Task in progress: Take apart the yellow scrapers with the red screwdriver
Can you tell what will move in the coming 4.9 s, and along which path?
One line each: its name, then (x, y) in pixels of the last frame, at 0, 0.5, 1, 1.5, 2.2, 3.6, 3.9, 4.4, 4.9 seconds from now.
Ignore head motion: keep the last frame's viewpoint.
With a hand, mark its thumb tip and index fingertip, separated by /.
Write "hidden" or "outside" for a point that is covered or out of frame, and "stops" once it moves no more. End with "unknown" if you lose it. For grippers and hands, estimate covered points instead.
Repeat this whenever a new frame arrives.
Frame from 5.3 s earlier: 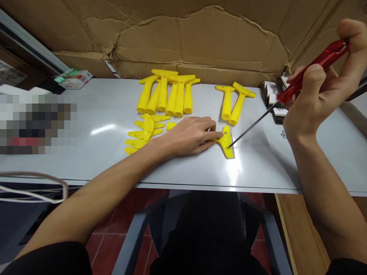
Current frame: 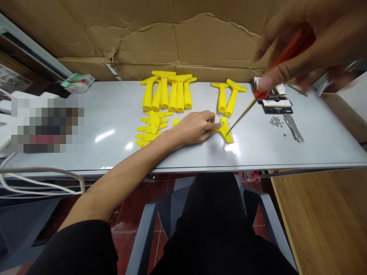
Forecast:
red screwdriver: hidden hidden (284, 82) (254, 105) (260, 107) stops
yellow scraper handle: (203, 127) (204, 126) (200, 125) (203, 123) (207, 118) (198, 109) (194, 108) (196, 111) (184, 112)
metal scraper blade: hidden hidden hidden (230, 130) (232, 126) (233, 123) (240, 123) (240, 128) hidden
left hand: (214, 129)/(222, 126) (215, 129)/(221, 127) (214, 128)/(221, 126) (212, 127)/(221, 122) (212, 123)/(223, 113) (204, 116)/(208, 110) (202, 112)/(205, 107) (203, 115)/(207, 111) (196, 108)/(202, 114)

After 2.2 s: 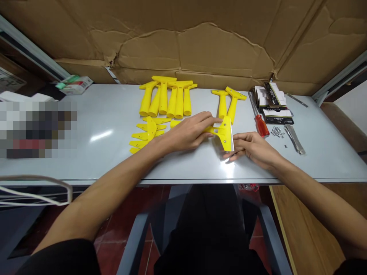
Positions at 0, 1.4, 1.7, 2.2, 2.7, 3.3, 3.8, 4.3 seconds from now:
yellow scraper handle: (206, 130) (198, 121) (195, 119) (197, 122) (183, 123) (185, 123) (143, 87) (142, 95)
metal scraper blade: (232, 137) (233, 134) (240, 134) (240, 140) hidden hidden hidden hidden
left hand: (211, 134)/(223, 124) (203, 126)/(207, 120) (201, 122)/(205, 116) (202, 125)/(206, 121) (195, 117)/(202, 124) (197, 119)/(203, 124) (150, 61)/(138, 70) (163, 80)/(150, 83)
right hand: (228, 144)/(223, 141) (231, 145)/(235, 143) (238, 140)/(244, 142) (238, 128)/(239, 130) (223, 133)/(209, 128) (222, 137)/(211, 133) (226, 129)/(222, 132) (212, 140)/(209, 131)

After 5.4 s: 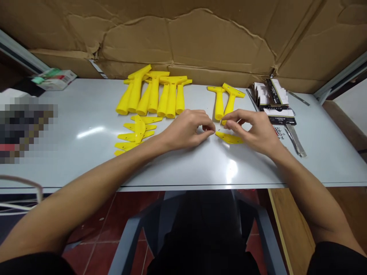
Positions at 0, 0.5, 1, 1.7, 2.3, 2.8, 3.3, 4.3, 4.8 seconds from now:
yellow scraper clamp plate: (229, 138) (224, 135) (211, 123) (209, 130) (208, 131) (209, 117) (124, 120) (126, 142) (126, 142)
left hand: (211, 130)/(213, 135) (218, 140)/(222, 133) (211, 127)/(208, 131) (211, 132)/(209, 139) (207, 132)/(207, 139) (205, 121)/(206, 123) (124, 123)/(126, 116) (209, 135)/(214, 131) (204, 133)/(212, 136)
right hand: (228, 120)/(221, 120) (233, 136)/(227, 136) (226, 129)/(223, 123) (223, 135)/(221, 131) (222, 131)/(221, 132) (226, 124)/(225, 119) (231, 123)/(225, 123) (219, 137)/(216, 136) (226, 137)/(224, 138)

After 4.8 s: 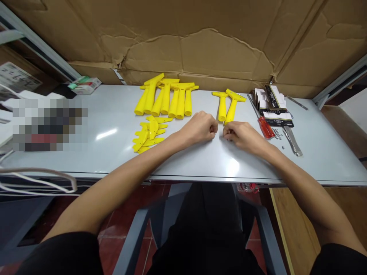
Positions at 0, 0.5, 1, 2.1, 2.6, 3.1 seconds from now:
metal scraper blade: hidden hidden (245, 134) (238, 138) (301, 135) (291, 136)
small metal screws: hidden (227, 134) (280, 135) hidden hidden hidden
left hand: (208, 132)/(215, 135) (224, 132)/(228, 133) (221, 115)/(222, 115) (191, 149)/(197, 148) (194, 152)/(200, 153) (195, 151)/(200, 152)

